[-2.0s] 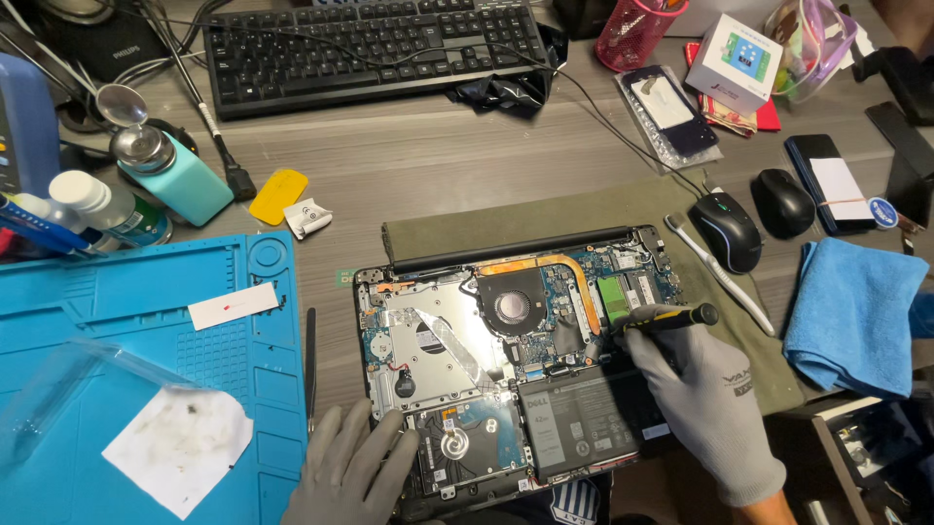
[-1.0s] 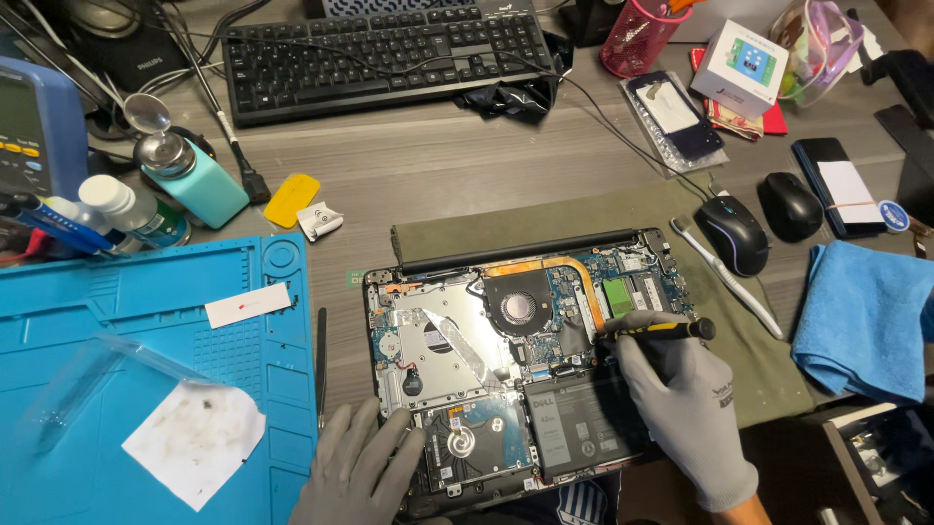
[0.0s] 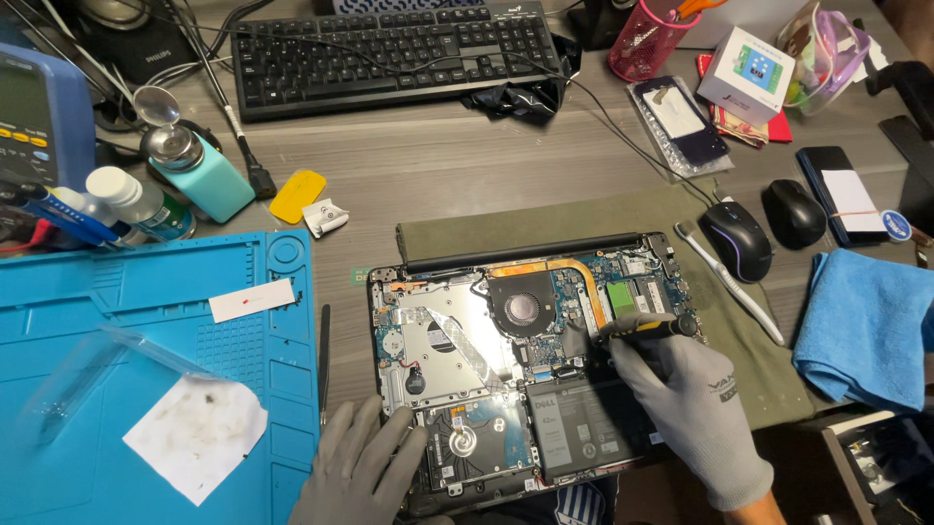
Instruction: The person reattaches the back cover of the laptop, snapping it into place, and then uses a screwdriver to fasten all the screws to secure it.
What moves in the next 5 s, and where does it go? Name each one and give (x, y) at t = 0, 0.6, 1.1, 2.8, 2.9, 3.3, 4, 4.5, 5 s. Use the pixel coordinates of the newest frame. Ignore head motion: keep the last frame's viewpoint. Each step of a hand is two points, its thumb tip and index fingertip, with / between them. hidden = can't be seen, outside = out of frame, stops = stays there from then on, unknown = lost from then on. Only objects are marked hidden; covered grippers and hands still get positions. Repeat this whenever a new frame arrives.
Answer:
black and yellow screwdriver: (649, 330) (649, 329) (753, 279) (720, 298) stops
left hand: (421, 461)/(423, 428) (418, 454)/(421, 430) outside/(425, 430) (428, 513)/(416, 470) (427, 514)/(416, 470) (434, 513)/(421, 461) (434, 506)/(412, 454) (439, 509)/(409, 458) (435, 515)/(400, 460)
right hand: (616, 349)/(619, 341) (617, 348)/(615, 335) (745, 308)/(752, 297) (776, 415)/(757, 392) (766, 449)/(731, 402) (792, 496)/(764, 408) (783, 412)/(730, 394) (799, 410)/(739, 391) (760, 386)/(733, 386)

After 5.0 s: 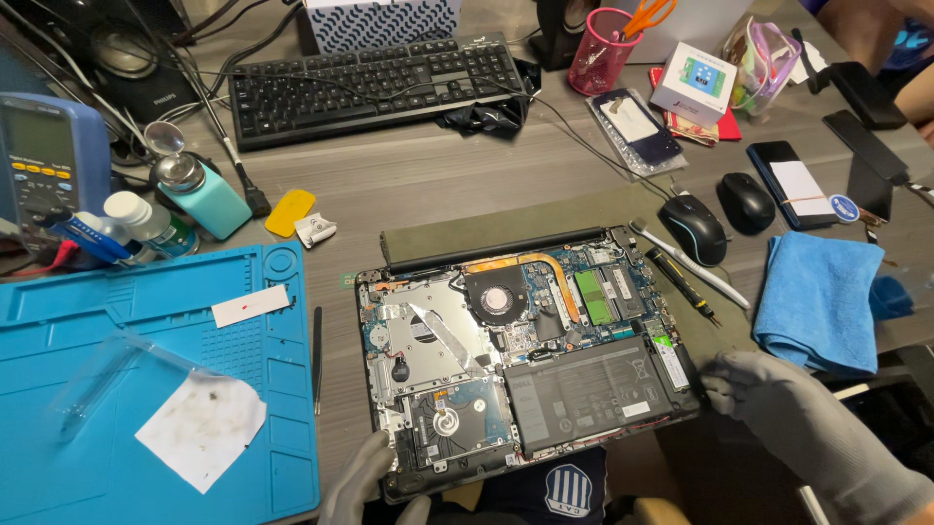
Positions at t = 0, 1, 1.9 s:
left hand: (423, 501)/(387, 448) (571, 428)/(562, 428) (570, 465)/(607, 446)
right hand: (725, 364)/(701, 367) (726, 343)/(697, 347) (733, 356)/(692, 358)

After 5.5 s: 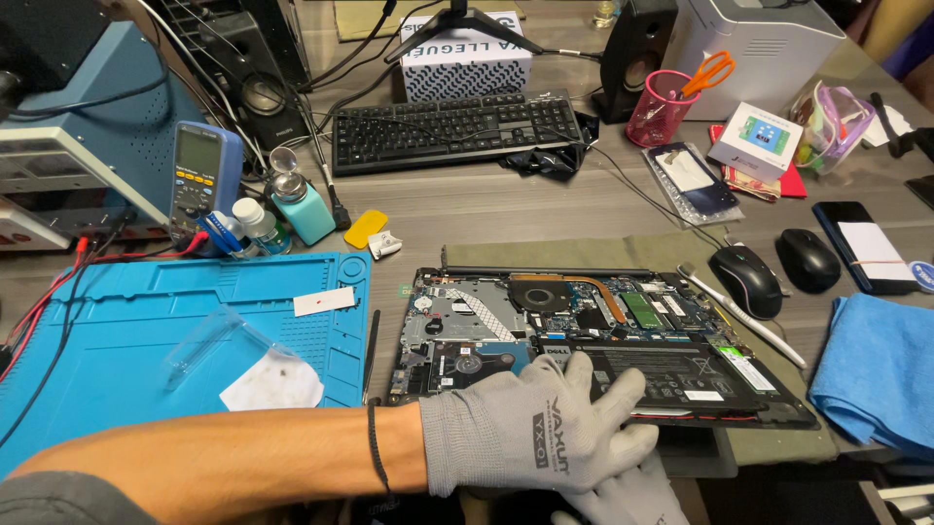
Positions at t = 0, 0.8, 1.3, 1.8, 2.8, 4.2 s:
black Dell laptop: (591, 347) (582, 346) (567, 332) (560, 310) (570, 292) (560, 297)
left hand: (618, 413)/(613, 427) (604, 334)/(641, 357) (601, 271)/(683, 294) (625, 224)/(677, 229) (619, 131)/(660, 143) (549, 67)/(586, 13)

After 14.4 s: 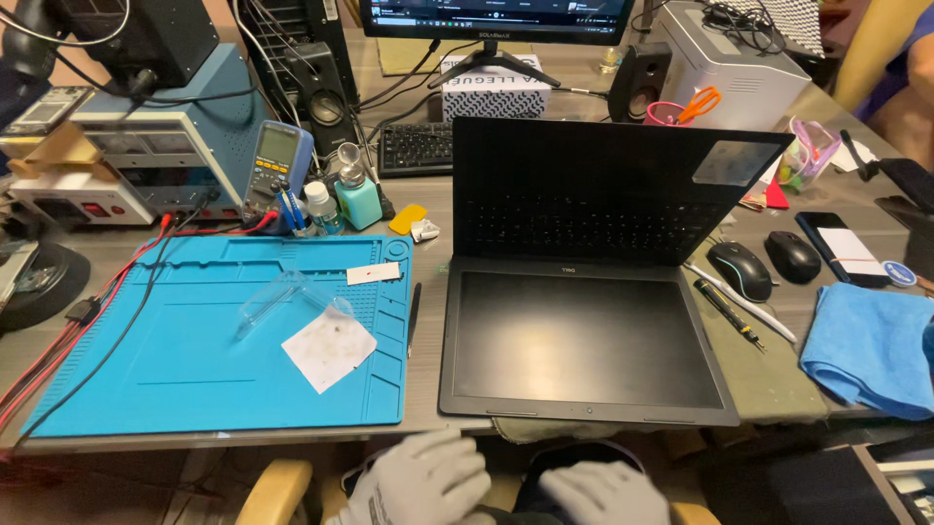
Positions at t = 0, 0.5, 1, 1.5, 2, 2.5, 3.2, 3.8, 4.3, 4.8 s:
left hand: (486, 498)/(491, 469) (446, 353)/(452, 269) (449, 344)/(454, 272) (451, 299)/(466, 234) (421, 292)/(460, 251) (419, 305)/(378, 229) (331, 299)/(303, 356) (381, 298)/(353, 336) (413, 285)/(393, 323) (455, 286)/(423, 317)
right hand: (551, 518)/(540, 475) (636, 384)/(681, 282) (719, 376)/(749, 296) (754, 360)/(789, 304) (757, 341)/(777, 292) (854, 300)/(815, 313) (832, 264)/(777, 312) (853, 288)/(795, 321) (919, 333)/(856, 357) outside/(894, 393)

